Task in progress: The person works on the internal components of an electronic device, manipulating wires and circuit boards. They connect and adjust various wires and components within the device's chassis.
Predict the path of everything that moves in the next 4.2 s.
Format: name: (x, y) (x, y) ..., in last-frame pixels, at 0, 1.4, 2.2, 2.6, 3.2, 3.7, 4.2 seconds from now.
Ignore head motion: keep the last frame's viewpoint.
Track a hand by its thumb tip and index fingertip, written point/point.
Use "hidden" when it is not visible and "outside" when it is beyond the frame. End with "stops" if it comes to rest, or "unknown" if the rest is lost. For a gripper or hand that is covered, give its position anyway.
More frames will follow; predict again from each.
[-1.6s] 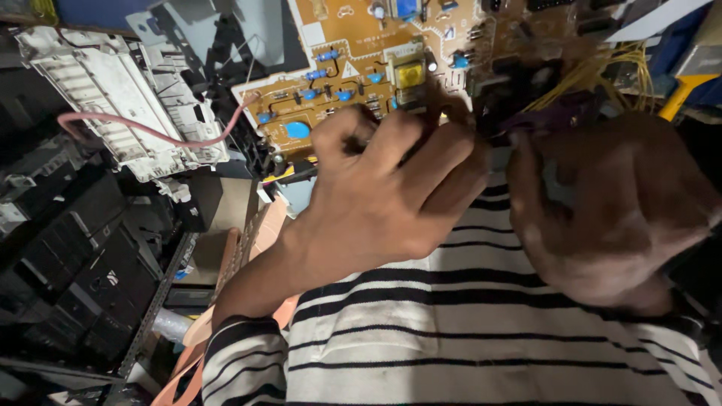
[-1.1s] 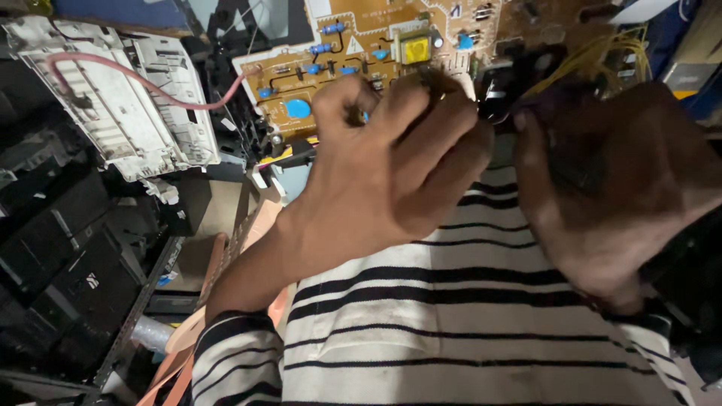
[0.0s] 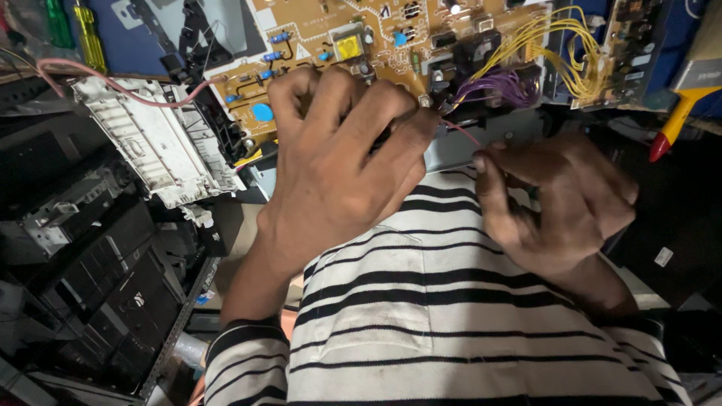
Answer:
printer chassis with orange circuit board: (347, 41) (310, 82) (317, 90) (317, 91) (315, 90) (329, 87) (333, 82)
left hand: (420, 152)/(428, 120) (434, 144)/(449, 122) (445, 145)/(466, 126) (441, 156)/(461, 131) (423, 165)/(451, 134) (451, 149)/(463, 141) (447, 152)/(469, 132)
right hand: (482, 152)/(501, 153) (517, 118)/(518, 102) (552, 110)/(554, 84) (549, 102)/(546, 82) (558, 116)/(556, 92) (556, 82)/(551, 69) (557, 81)/(548, 69)

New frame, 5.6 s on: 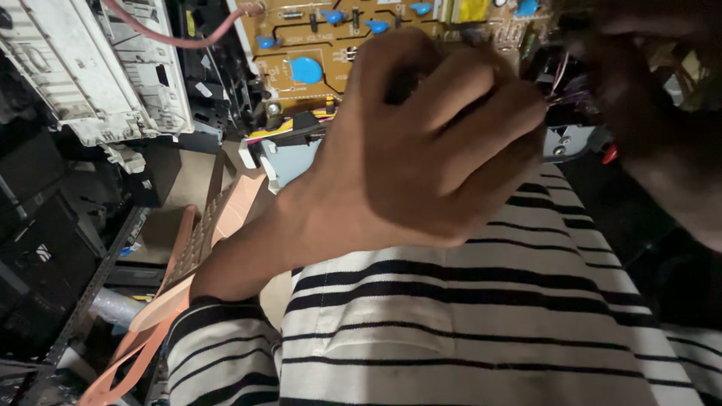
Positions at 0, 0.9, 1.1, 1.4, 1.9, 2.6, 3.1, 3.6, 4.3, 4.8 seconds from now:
printer chassis with orange circuit board: (451, 11) (460, 18) (462, 21) (465, 13) (465, 8) (444, 13) (441, 10) (450, 0) outside outside
thin pink wire: (561, 72) (581, 92) (586, 97) (582, 85) (576, 65) (542, 58) (556, 51) (558, 76) (598, 68) (628, 62)
left hand: (458, 159)/(508, 129) (461, 158)/(519, 134) (468, 155)/(528, 124) (469, 146)/(520, 120) (500, 141)/(538, 109) (454, 136)/(524, 68) (468, 126)/(519, 61) (474, 109)/(530, 66) (474, 113)/(533, 59) (466, 111)/(523, 59)
right hand: (597, 104)/(594, 67) (574, 132)/(576, 86) (580, 121)/(580, 80) (592, 109)/(587, 77) (602, 100)/(584, 84) (574, 102)/(569, 86) (573, 90)/(573, 60) (578, 110)/(581, 83) (578, 105)/(582, 77) (582, 109)/(591, 84)

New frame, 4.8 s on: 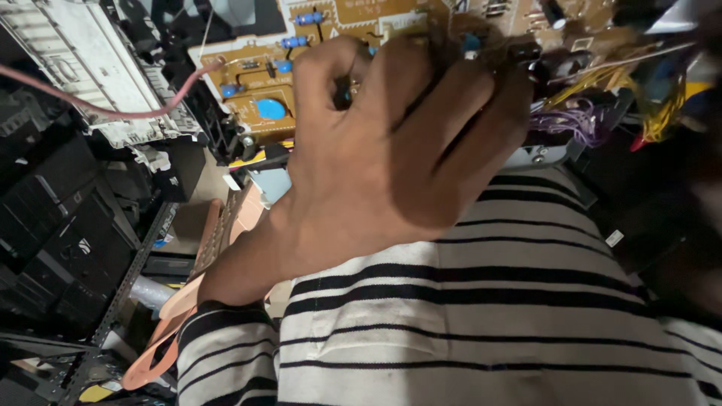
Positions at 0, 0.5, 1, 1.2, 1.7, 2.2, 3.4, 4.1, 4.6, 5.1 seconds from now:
printer chassis with orange circuit board: (404, 16) (391, 24) (393, 13) (398, 13) (417, 3) (406, 4) (395, 10) stops
thin pink wire: (620, 63) (575, 85) (583, 81) (621, 74) (575, 73) (614, 80) (567, 100) (568, 102) stops
left hand: (443, 127)/(491, 78) (457, 110)/(488, 71) (453, 110)/(497, 63) (471, 104)/(496, 64) (480, 111)/(509, 65) (470, 111)/(501, 68) (477, 107)/(503, 59) (470, 108)/(505, 65) (474, 107)/(505, 62) (464, 108)/(501, 66)
right hand: (575, 112)/(582, 86) outside outside (653, 110)/(698, 51) (641, 31)/(639, 23) outside (715, 79)/(712, 84) (706, 73)/(708, 85) (699, 69)/(700, 79) (701, 73)/(697, 98)

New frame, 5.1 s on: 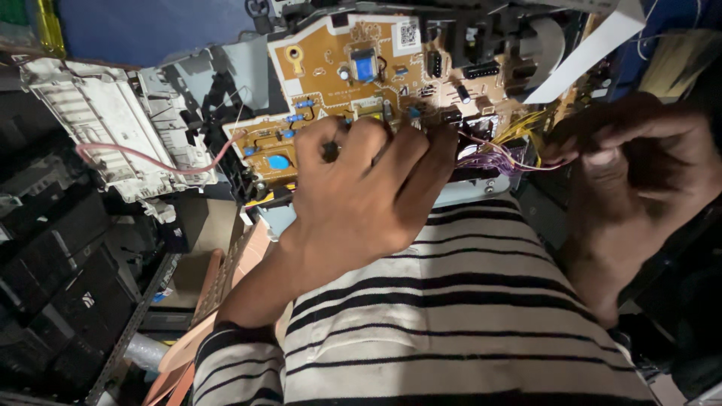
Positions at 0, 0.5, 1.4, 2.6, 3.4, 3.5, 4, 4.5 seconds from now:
printer chassis with orange circuit board: (367, 98) (365, 107) (356, 101) (347, 106) (343, 109) (336, 109) (344, 97) (368, 89)
thin pink wire: (508, 156) (503, 156) (505, 150) (507, 140) (509, 128) stops
long white ribbon cable: (616, 25) (616, 25) (616, 25) (616, 25) (519, 132) (534, 158) (461, 150) (461, 150)
left hand: (425, 162)/(446, 132) (420, 161)/(443, 126) (407, 158)/(439, 132) (407, 160)/(428, 129) (387, 174)/(388, 152) (383, 178)/(382, 156) (393, 184)/(391, 151) (417, 164)/(417, 148)
right hand: (593, 128)/(599, 145) (590, 142)/(606, 139) (595, 148)/(601, 146) (589, 108)/(601, 104) (551, 173)/(540, 165) (561, 197)/(539, 179) (514, 127)/(537, 144) (524, 143)/(550, 152)

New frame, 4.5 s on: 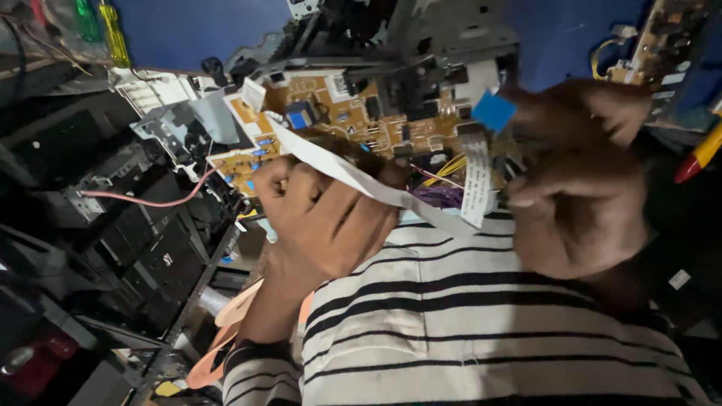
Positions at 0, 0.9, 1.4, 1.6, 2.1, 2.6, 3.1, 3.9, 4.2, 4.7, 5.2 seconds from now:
printer chassis with orange circuit board: (338, 122) (338, 123) (328, 107) (333, 115) (334, 114) (336, 115) (351, 109) (358, 109) (357, 108) (341, 111) (343, 110)
thin pink wire: (438, 177) (438, 177) (438, 177) (456, 175) (490, 171) (484, 171) (504, 158) (475, 167) (504, 171) (501, 159) (511, 157)
long white ribbon cable: (389, 194) (389, 194) (382, 179) (380, 167) (504, 39) (503, 60) (467, 59) stops
short white ribbon cable with blue tip: (485, 88) (493, 74) stops
left hand: (391, 189)/(384, 178) (393, 183)/(392, 187) (396, 182)/(400, 164) (409, 177)/(408, 160) (401, 177)/(403, 167) (396, 181)/(406, 167) (397, 188)/(408, 179) (402, 180)/(414, 167) (419, 187)/(413, 169) (390, 186)/(393, 162) (397, 193)/(397, 168)
right hand: (493, 175)/(516, 188) (568, 153)/(608, 137) (495, 248)/(540, 241) (508, 256)/(535, 255) (538, 114)/(549, 103) (531, 151)/(538, 137) (570, 146)/(557, 120) (523, 154)/(515, 138) (561, 158)/(567, 136) (525, 168)/(579, 152) (568, 153)/(624, 130)

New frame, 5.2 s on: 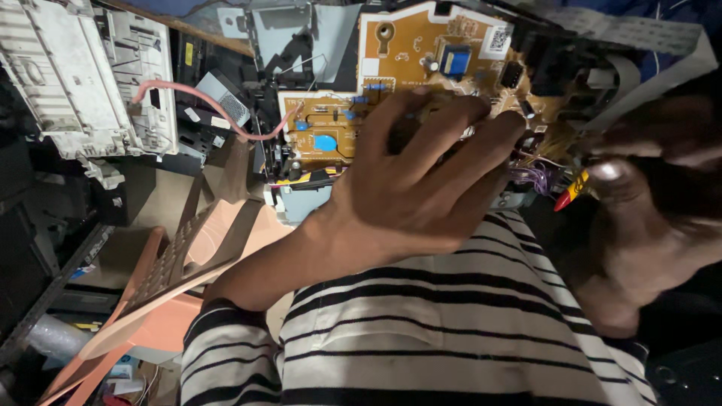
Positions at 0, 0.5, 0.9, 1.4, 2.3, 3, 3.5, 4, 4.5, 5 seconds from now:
thin pink wire: (547, 159) (550, 159) (549, 159) (544, 158) (535, 161) hidden hidden (577, 167) (570, 163) (533, 155)
left hand: (482, 172)/(489, 148) (488, 169)/(488, 147) (487, 167)/(491, 146) (490, 166)/(493, 144) (477, 167)/(494, 144) (485, 169)/(493, 145) (487, 172)/(497, 144) (487, 174)/(501, 139) (476, 164)/(483, 146) (478, 162)/(488, 147)
right hand: (598, 160)/(650, 145) (606, 141)/(608, 141) (606, 148)/(613, 141) (596, 143)/(610, 138) (571, 159)/(582, 150) (567, 145)/(579, 140) (564, 142)/(571, 130) (598, 179)/(600, 178) (663, 165)/(656, 172) (575, 163)/(577, 145)

